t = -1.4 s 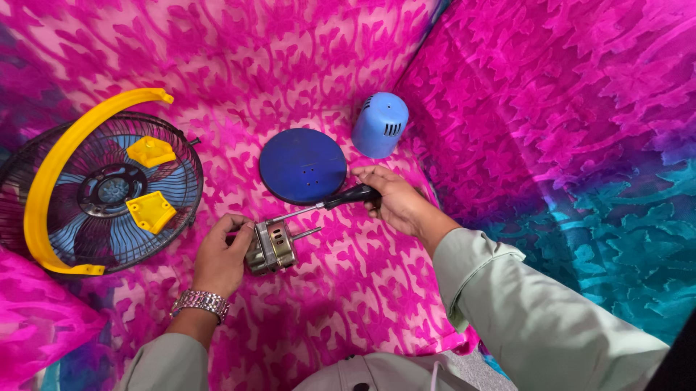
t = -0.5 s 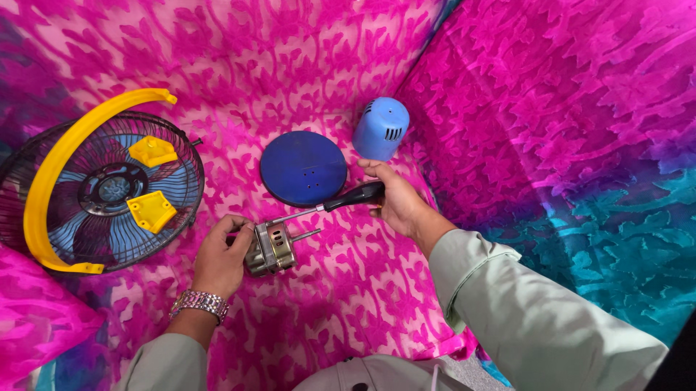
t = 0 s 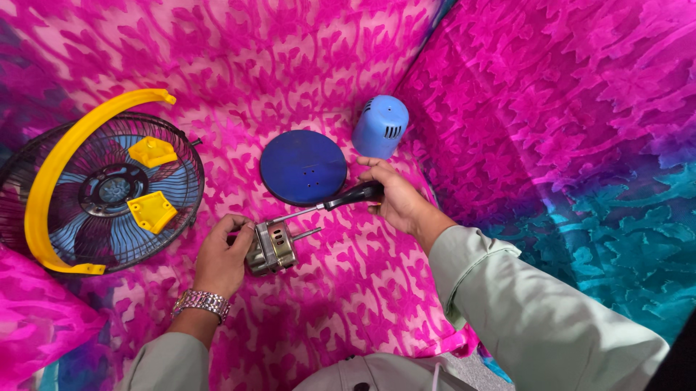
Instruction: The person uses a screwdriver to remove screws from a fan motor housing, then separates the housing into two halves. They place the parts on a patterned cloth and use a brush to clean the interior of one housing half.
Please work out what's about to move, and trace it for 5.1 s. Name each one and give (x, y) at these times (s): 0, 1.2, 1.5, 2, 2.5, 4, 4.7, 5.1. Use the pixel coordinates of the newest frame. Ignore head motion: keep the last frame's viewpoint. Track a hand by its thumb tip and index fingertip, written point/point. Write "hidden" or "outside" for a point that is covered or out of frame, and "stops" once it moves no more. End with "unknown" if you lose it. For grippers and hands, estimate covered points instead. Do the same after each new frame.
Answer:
right hand: (367, 176)/(360, 163) (367, 176)/(356, 162) (363, 180)/(356, 177) (369, 174)/(357, 170) (368, 175)/(364, 168) (365, 183)/(358, 169) (373, 187)/(365, 166) (374, 183)/(358, 188)

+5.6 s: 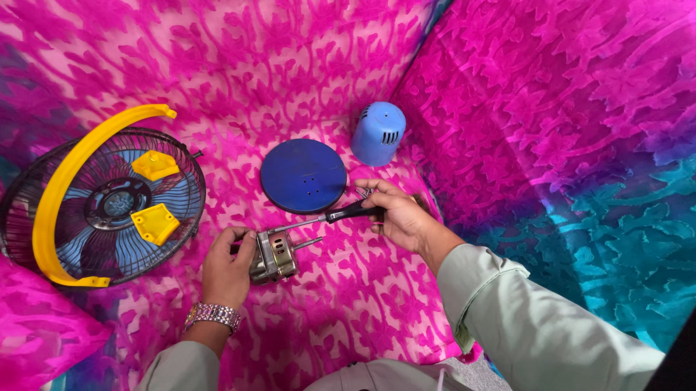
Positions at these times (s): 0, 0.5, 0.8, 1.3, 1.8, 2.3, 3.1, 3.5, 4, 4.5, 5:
right hand: (367, 201)/(356, 184) (366, 195)/(361, 175) (371, 188)/(359, 191) (366, 199)/(358, 182) (367, 202)/(359, 174) (365, 190)/(362, 164) (362, 184)/(353, 161) (363, 179)/(354, 167) (365, 178)/(352, 162) (363, 182)/(352, 187) (364, 188)/(356, 188)

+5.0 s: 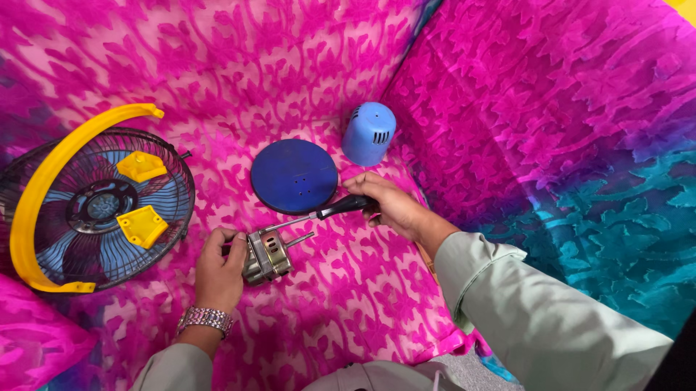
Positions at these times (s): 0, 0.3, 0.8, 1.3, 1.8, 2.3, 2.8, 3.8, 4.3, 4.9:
right hand: (356, 188)/(349, 188) (357, 181)/(345, 178) (352, 184)/(342, 176) (354, 170)/(342, 173) (346, 178)/(337, 159) (349, 177)/(337, 159) (351, 170)/(337, 167) (356, 172)/(345, 158) (354, 169)/(342, 162) (352, 174)/(344, 155)

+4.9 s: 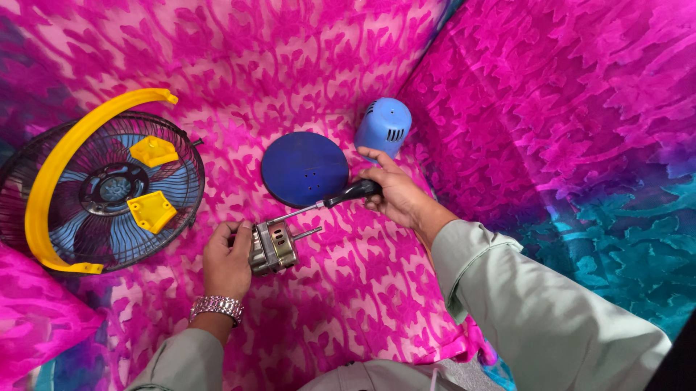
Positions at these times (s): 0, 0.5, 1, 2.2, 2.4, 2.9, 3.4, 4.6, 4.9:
right hand: (363, 172)/(357, 152) (365, 175)/(358, 162) (361, 172)/(355, 162) (369, 178)/(351, 147) (367, 166)/(352, 165) (365, 169)/(353, 169) (366, 162)/(354, 160) (362, 171)/(352, 153) (363, 166)/(351, 170)

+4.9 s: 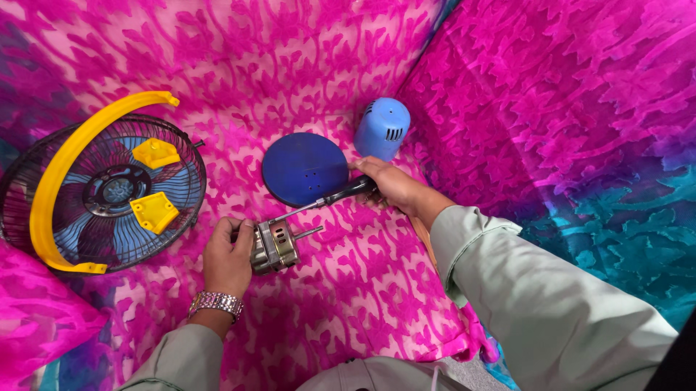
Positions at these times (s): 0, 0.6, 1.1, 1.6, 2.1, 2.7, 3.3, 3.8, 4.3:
right hand: (361, 165)/(350, 169) (362, 172)/(348, 169) (361, 177)/(348, 174) (363, 174)/(349, 168) (361, 173)/(350, 162) (363, 172)/(353, 152) (362, 166)/(349, 170) stops

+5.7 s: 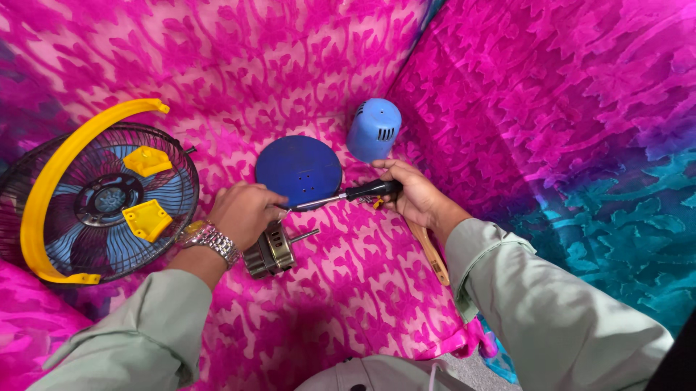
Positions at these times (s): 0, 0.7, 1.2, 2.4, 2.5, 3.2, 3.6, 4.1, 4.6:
black-handled screwdriver: (345, 195) (350, 206) (333, 229) (328, 241) (328, 241) (328, 241) (328, 241) (328, 241) (334, 211)
small silver screw: (286, 212) (317, 244) (317, 244) hidden hidden hidden hidden hidden hidden
left hand: (280, 213)/(281, 203) (287, 199)/(291, 191) (300, 212)/(304, 205) (297, 209)/(294, 187) (297, 207)/(294, 185) (288, 205)/(289, 196) (287, 277)/(263, 223) (272, 245)/(258, 227) (236, 225)/(232, 221)
right hand: (384, 175)/(373, 165) (381, 226)/(375, 213) (341, 255)/(334, 235) (311, 216)/(309, 205) (299, 217)/(297, 208) (342, 194)/(348, 194) (350, 191)/(347, 188) (337, 252)/(342, 223) (353, 225)/(357, 219)

